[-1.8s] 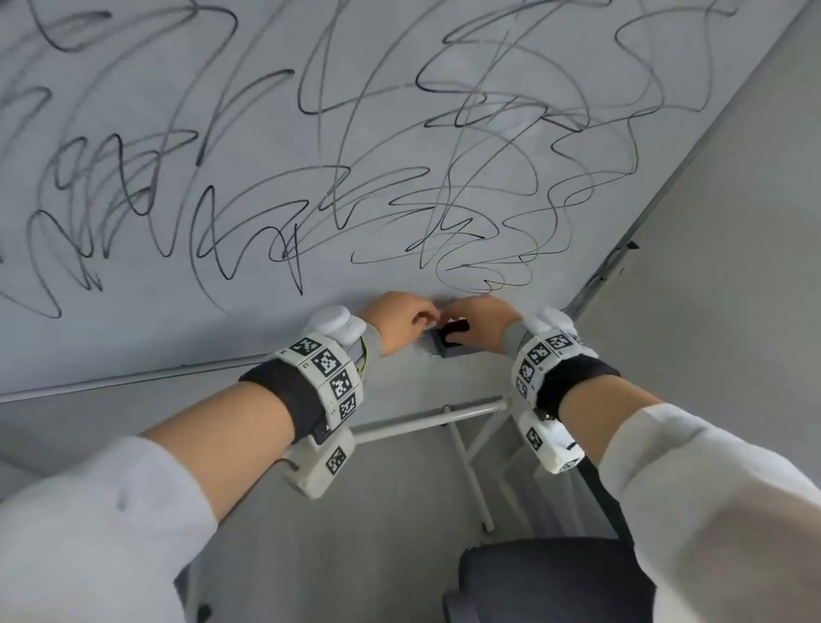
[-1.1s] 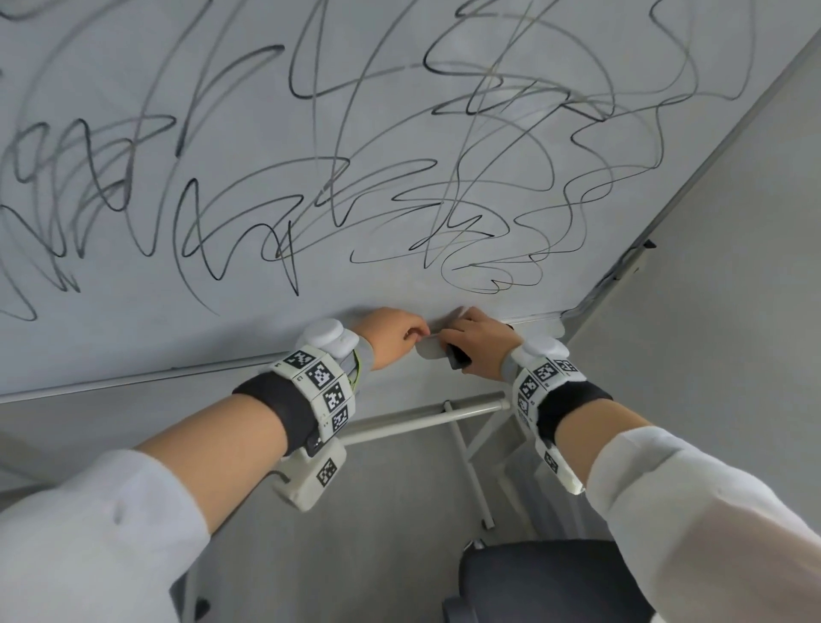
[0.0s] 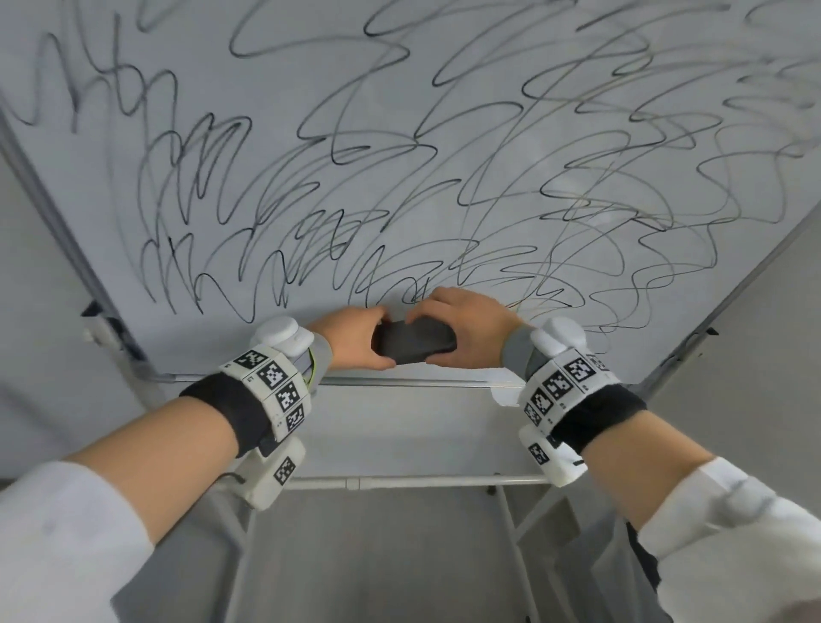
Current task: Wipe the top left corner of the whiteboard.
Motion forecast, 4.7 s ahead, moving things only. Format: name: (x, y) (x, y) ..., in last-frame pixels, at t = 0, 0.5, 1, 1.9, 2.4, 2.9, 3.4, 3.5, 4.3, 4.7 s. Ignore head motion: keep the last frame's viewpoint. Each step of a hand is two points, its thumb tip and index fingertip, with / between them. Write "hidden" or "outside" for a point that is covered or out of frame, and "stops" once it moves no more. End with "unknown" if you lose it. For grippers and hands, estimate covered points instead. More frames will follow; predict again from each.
dark gray whiteboard eraser: (414, 339) (303, 233) (201, 138) (213, 86) (233, 52) (235, 23) (212, 26) outside (189, 60) (189, 65)
left hand: (396, 364)/(388, 330) (248, 203)/(232, 156) (68, 111)/(18, 29) (99, 87)/(68, 15) (144, 77)/(124, 15) (174, 74)/(162, 21) (153, 31)/outside (153, 31)/outside (133, 43)/(140, 5) (141, 25)/outside
right hand: (428, 357)/(410, 319) (319, 258)/(290, 196) (226, 176)/(182, 102) (234, 128)/(203, 55) (249, 91)/(225, 26) (252, 66)/outside (232, 66)/(207, 1) (224, 40)/outside (210, 99)/(175, 41) (215, 96)/(172, 43)

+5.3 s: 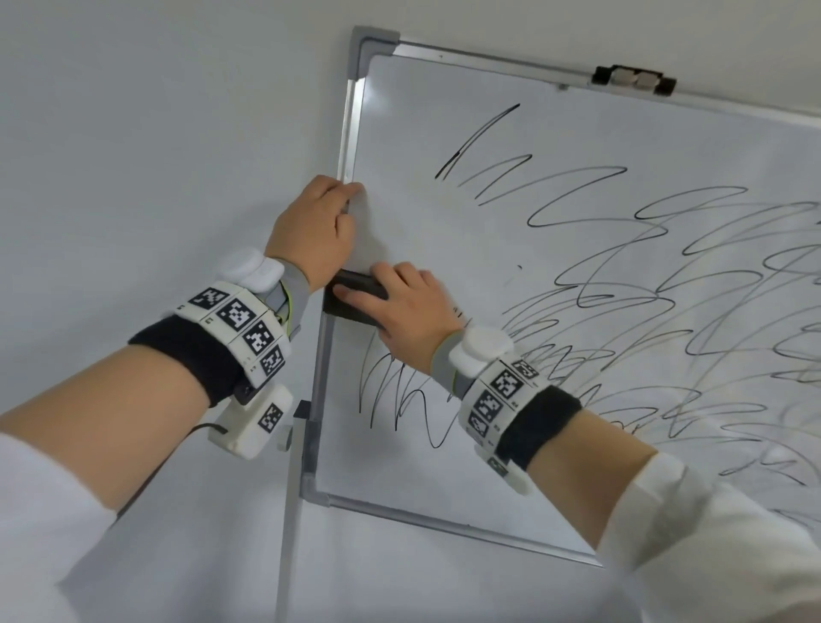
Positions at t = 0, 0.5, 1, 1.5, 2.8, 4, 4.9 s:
dark gray whiteboard eraser: (362, 298) (382, 305) (437, 240) (489, 129) (520, 219) (476, 263) (394, 323)
left hand: (335, 209)/(354, 183) (364, 227)/(377, 196) (358, 238)/(378, 200) (358, 231)/(380, 193) (377, 249)/(385, 194) (364, 275)/(391, 227) (351, 313)/(378, 273)
right hand: (388, 319)/(349, 286) (409, 325)/(369, 290) (453, 273)/(433, 217) (489, 176)/(492, 101) (517, 257)/(532, 197) (474, 303)/(481, 246) (416, 354)/(382, 311)

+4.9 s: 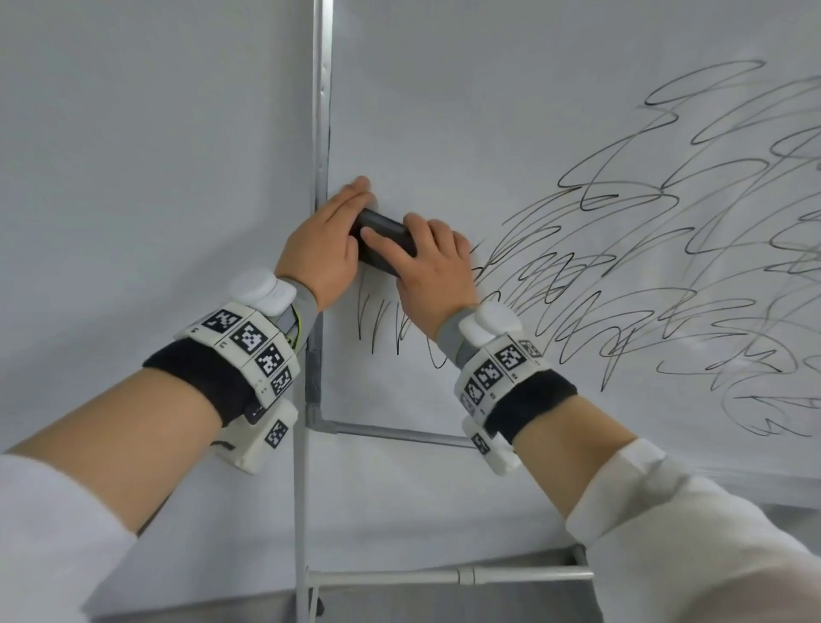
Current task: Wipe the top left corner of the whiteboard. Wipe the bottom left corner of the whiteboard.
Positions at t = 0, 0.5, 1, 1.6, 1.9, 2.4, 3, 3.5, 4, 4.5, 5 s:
dark gray whiteboard eraser: (387, 241) (381, 280) (381, 334) (396, 368) (439, 286) (454, 318) (488, 229) (512, 227) (549, 253) (542, 257) (600, 160)
left hand: (341, 232)/(365, 187) (341, 237)/(363, 188) (350, 247)/(368, 196) (354, 256)/(372, 205) (359, 259)/(372, 207) (381, 260)/(387, 211) (414, 257)/(413, 216) (431, 245)/(446, 197) (466, 244)/(461, 196) (473, 233)/(465, 197) (479, 209)/(479, 168)
right hand: (412, 274)/(374, 229) (405, 301)/(358, 270) (416, 342)/(368, 330) (430, 371)/(385, 366) (465, 306)/(428, 274) (479, 333)/(441, 308) (504, 264)/(485, 214) (524, 256)/(512, 207) (557, 284)/(554, 238) (558, 285)/(539, 243) (591, 202)/(615, 139)

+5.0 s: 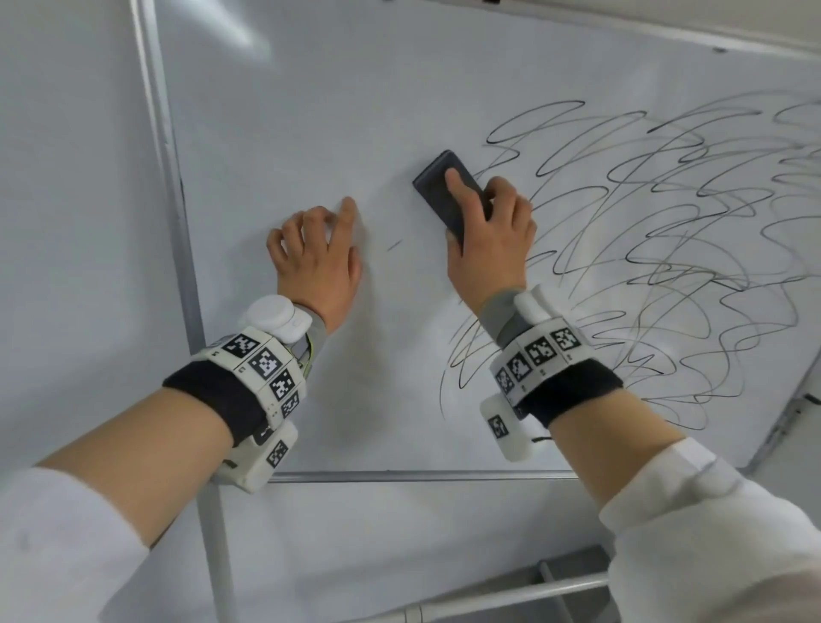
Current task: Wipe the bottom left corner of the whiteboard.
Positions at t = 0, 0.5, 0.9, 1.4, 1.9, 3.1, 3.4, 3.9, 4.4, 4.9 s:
dark gray whiteboard eraser: (453, 195) (420, 224) (517, 140) (582, 111) (577, 106) (487, 247) (462, 278) (458, 276) (450, 317) (431, 379)
left hand: (346, 249)/(342, 209) (338, 225)/(354, 199) (382, 207)/(391, 161) (421, 185)/(406, 160) (436, 174)/(437, 131) (446, 199)/(433, 153) (415, 219)/(428, 170) (396, 241)/(425, 194) (407, 264)/(426, 217) (401, 282)/(425, 240)
right hand: (455, 235)/(459, 177) (435, 260)/(418, 206) (503, 187)/(525, 120) (557, 146)/(602, 83) (558, 151)/(593, 85) (503, 278)/(490, 232) (487, 307)/(461, 266) (481, 310)/(456, 268) (478, 336)/(446, 308) (470, 379)/(424, 374)

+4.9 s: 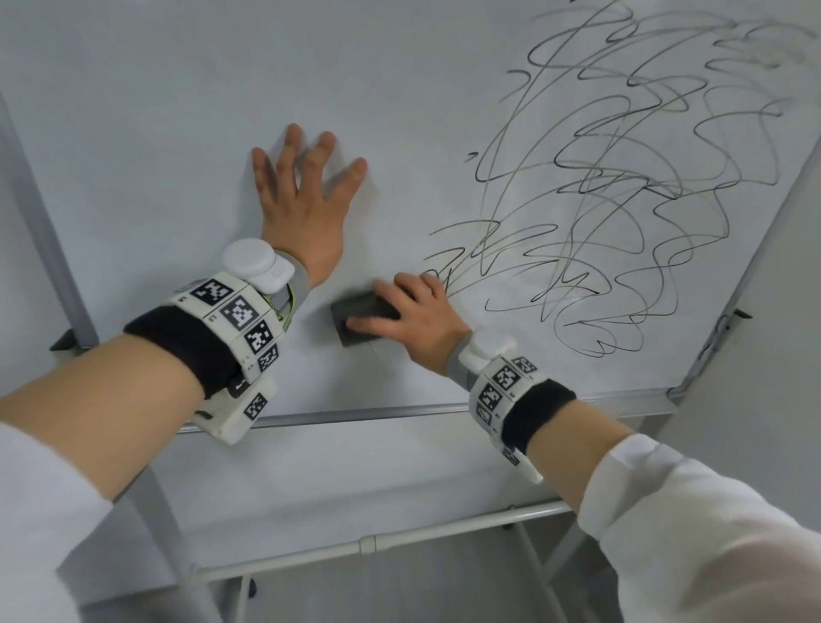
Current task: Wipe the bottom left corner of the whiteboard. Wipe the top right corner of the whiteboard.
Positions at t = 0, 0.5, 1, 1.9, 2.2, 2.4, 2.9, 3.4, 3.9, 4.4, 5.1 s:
dark gray whiteboard eraser: (366, 317) (376, 351) (419, 305) (457, 225) (440, 280) (458, 193) (465, 151) (480, 116) (483, 58) (468, 6) outside
left hand: (328, 203)/(354, 153) (326, 216)/(358, 171) (359, 235)/(362, 189) (381, 214)/(376, 166) (383, 214)/(387, 142) (382, 209)/(384, 142) (386, 157)/(386, 121) (398, 146)/(401, 86) (438, 124)/(424, 41) (438, 119)/(426, 44) (478, 101)/(458, 27)
right hand: (412, 320)/(355, 312) (415, 333)/(368, 346) (453, 316)/(411, 294) (486, 246)/(456, 206) (473, 285)/(434, 263) (473, 221)/(462, 173) (479, 187)/(472, 131) (483, 162)/(479, 93) (475, 112)/(487, 33) (471, 68)/outside (623, 17)/outside

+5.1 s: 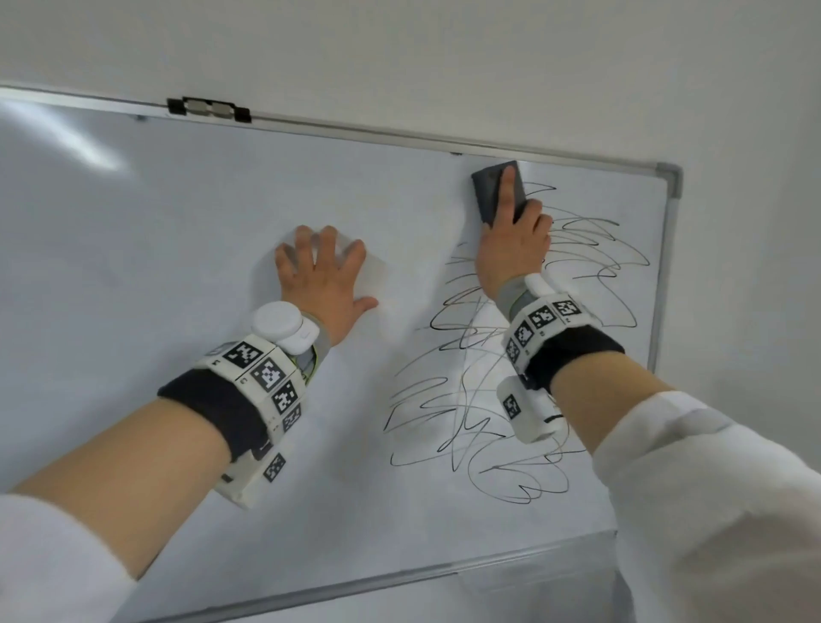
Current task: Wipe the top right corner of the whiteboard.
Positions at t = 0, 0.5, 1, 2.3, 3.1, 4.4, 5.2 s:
dark gray whiteboard eraser: (499, 194) (540, 187) (573, 193) (474, 260) (422, 374) (406, 440) (446, 443)
left hand: (375, 292)/(354, 240) (389, 282)/(364, 240) (394, 277)/(365, 240) (391, 301)/(368, 258) (382, 319)/(377, 275) (360, 367)/(375, 328) (399, 376)/(386, 357)
right hand: (494, 225)/(513, 170) (527, 215)/(556, 164) (556, 222)/(592, 175) (481, 302)/(478, 247) (441, 404)/(419, 363) (435, 442)/(398, 419) (471, 457)/(442, 423)

